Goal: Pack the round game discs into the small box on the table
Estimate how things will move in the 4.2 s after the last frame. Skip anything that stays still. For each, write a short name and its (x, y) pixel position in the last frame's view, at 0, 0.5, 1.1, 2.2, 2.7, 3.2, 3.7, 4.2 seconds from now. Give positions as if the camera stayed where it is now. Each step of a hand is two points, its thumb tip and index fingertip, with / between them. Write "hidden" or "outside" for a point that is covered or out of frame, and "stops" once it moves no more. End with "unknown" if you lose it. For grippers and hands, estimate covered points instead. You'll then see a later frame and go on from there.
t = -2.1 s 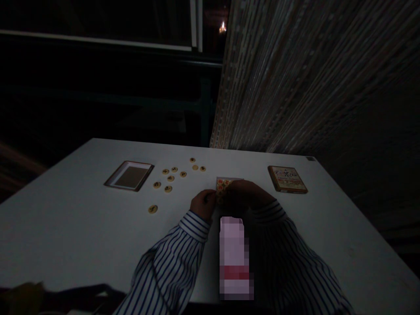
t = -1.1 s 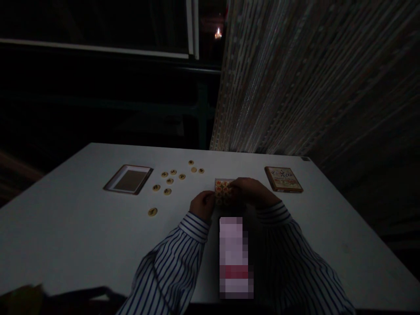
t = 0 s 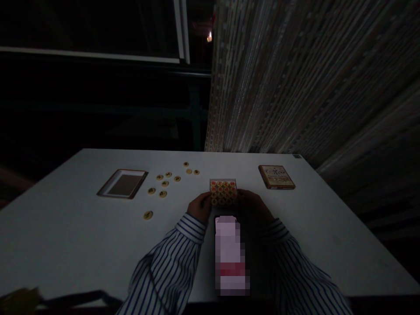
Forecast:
left hand: (211, 198)/(212, 194) (210, 198)/(212, 194) (208, 198)/(210, 194) (191, 225)/(193, 217) (161, 224)/(164, 221) (150, 218)/(148, 207) stops
right hand: (239, 195)/(233, 192) (238, 196)/(232, 192) (243, 193)/(238, 189) (234, 194)/(230, 190) (201, 203)/(197, 202) (178, 215)/(177, 215) (173, 220)/(172, 215) (176, 219)/(173, 213)

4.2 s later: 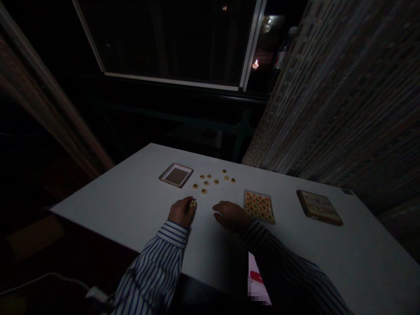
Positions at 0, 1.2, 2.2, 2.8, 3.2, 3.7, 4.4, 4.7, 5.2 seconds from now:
round yellow game disc: (193, 205) (210, 204) (235, 206) (243, 198) (239, 197) (240, 197) (253, 189) (254, 195) (259, 199)
left hand: (194, 205)/(193, 198) (213, 206)/(211, 197) (238, 209)/(236, 201) (247, 200)/(243, 191) (242, 199)/(240, 191) (243, 199)/(239, 191) (256, 193)/(252, 184) (257, 198)/(254, 190) (263, 203)/(260, 196)
right hand: (216, 215)/(212, 210) (245, 203)/(239, 198) (271, 204)/(266, 201) (277, 207)/(270, 203) (277, 207)/(271, 203) (278, 207)/(271, 203) (280, 203)/(273, 199) (273, 197)/(267, 195) (262, 198)/(258, 198)

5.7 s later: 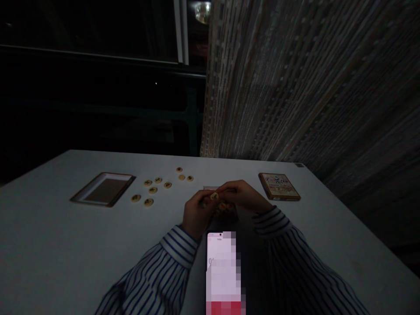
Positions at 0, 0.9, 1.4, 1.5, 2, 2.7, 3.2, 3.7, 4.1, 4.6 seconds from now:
round yellow game disc: (215, 196) (216, 194) (214, 193) (214, 193) (214, 193) (216, 192) (221, 191) (224, 194) (226, 195) hidden
left hand: (218, 199)/(215, 194) (214, 195)/(216, 192) (212, 192)/(213, 190) (212, 192)/(213, 190) (211, 193)/(212, 192) (205, 192)/(206, 191) (204, 198)/(205, 193) stops
right hand: (218, 197)/(216, 195) (220, 195)/(217, 193) (216, 196)/(212, 192) (216, 197)/(211, 192) (214, 199)/(211, 192) (218, 198)/(214, 190) (224, 196)/(219, 188) (226, 198)/(221, 192) (226, 201)/(223, 194) (227, 204)/(222, 198)

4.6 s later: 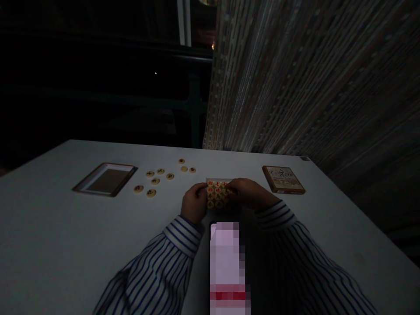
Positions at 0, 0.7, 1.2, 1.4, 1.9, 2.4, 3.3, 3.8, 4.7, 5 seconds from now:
right hand: (230, 196)/(225, 190) (230, 196)/(227, 195) (231, 196)/(228, 196) (231, 196)/(229, 197) (232, 197)/(228, 198) (232, 198)/(230, 200) (232, 198)/(228, 200) (232, 198)/(229, 200) (234, 187)/(234, 188) (239, 186)/(241, 187)

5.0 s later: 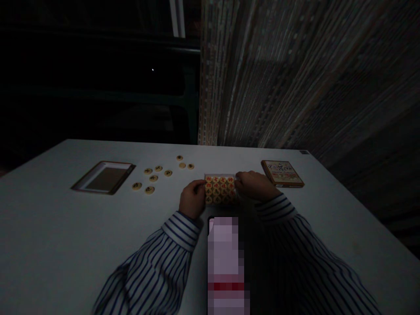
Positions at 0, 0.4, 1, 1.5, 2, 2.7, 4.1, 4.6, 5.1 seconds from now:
right hand: (237, 181)/(240, 182) (237, 183)/(238, 184) (237, 184)/(237, 185) (237, 184)/(237, 185) (236, 184)/(237, 185) (238, 185)/(236, 180) (240, 191)/(237, 185) stops

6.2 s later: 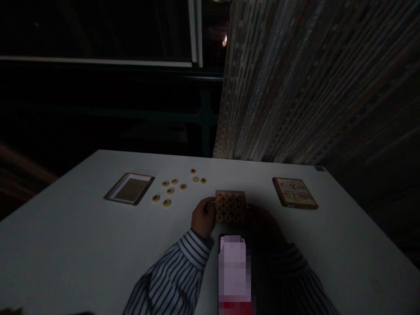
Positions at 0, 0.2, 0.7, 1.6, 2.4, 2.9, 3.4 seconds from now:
left hand: (212, 204)/(215, 199) (212, 204)/(215, 200) (212, 204)/(216, 200) (192, 209)/(193, 204) (189, 217)/(189, 214) stops
right hand: (248, 213)/(245, 205) (248, 212)/(245, 205) (248, 212)/(245, 206) (249, 211)/(246, 205) (249, 211)/(247, 204) (253, 206)/(252, 200) (246, 201)/(243, 197)

